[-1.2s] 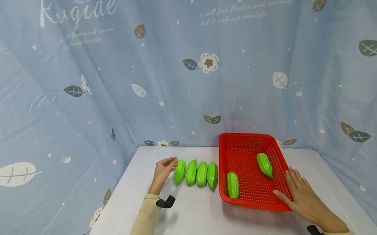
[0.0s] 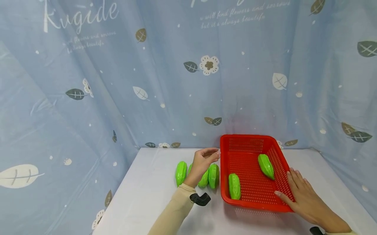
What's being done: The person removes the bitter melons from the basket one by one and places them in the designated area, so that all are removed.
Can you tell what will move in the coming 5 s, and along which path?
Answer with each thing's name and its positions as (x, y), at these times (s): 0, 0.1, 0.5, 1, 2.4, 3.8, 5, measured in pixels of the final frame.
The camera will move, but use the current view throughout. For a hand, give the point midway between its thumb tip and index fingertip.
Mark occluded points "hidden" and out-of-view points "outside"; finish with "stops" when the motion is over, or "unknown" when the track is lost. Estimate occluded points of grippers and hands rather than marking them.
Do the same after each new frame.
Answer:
left hand: (219, 153) (223, 151) (237, 148) (253, 148) (265, 158) (268, 169) (265, 166)

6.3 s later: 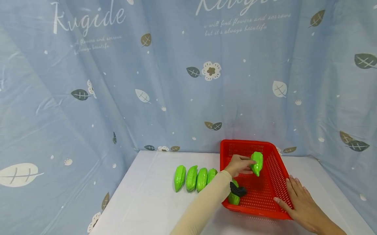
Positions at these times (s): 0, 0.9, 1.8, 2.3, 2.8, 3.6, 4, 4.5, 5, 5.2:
green bitter melon: (257, 163) (246, 161) (228, 160) (217, 157) (203, 157) (186, 161) (177, 163) (173, 167) (171, 170) (170, 171)
left hand: (256, 163) (243, 160) (224, 159) (212, 158) (197, 158) (179, 162) (170, 166) (166, 169) (164, 172) (163, 173)

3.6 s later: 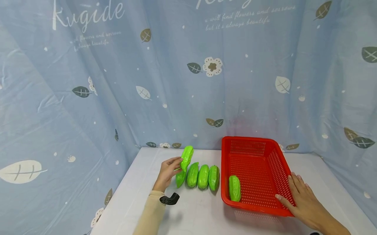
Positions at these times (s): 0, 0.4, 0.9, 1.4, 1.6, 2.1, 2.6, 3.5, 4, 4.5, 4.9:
green bitter melon: (187, 158) (180, 160) (175, 163) (174, 167) (173, 168) (173, 170) stops
left hand: (180, 159) (171, 163) (167, 166) (165, 169) (164, 170) (164, 173) (166, 174) (167, 175) (165, 174) (161, 172) (163, 167)

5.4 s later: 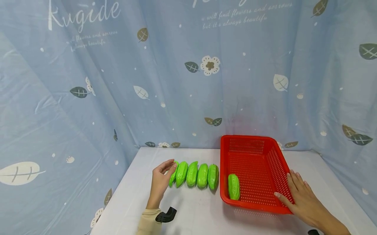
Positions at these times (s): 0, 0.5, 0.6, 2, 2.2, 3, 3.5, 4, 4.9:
green bitter melon: (234, 187) (234, 187) (234, 187) (234, 187) (234, 187) (239, 188) (241, 187) (242, 187) (245, 179)
left hand: (174, 164) (188, 165) (191, 165) (238, 170) (241, 170) (250, 177) (243, 181) (243, 182) (246, 177)

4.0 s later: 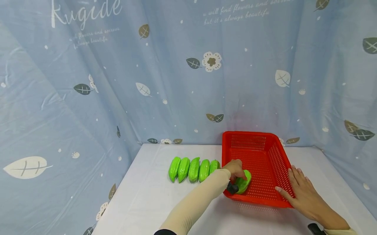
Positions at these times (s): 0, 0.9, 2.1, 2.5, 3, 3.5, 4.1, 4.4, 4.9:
green bitter melon: (243, 182) (246, 174) (240, 166) (228, 159) (209, 152) (194, 149) (178, 149) (172, 150) (166, 153)
left hand: (244, 178) (247, 173) (240, 161) (227, 153) (206, 146) (189, 143) (173, 143) (168, 144) (160, 149)

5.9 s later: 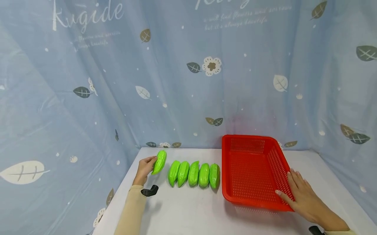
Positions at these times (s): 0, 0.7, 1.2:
green bitter melon: (160, 163) (159, 167) (162, 171)
left hand: (154, 158) (154, 163) (158, 165)

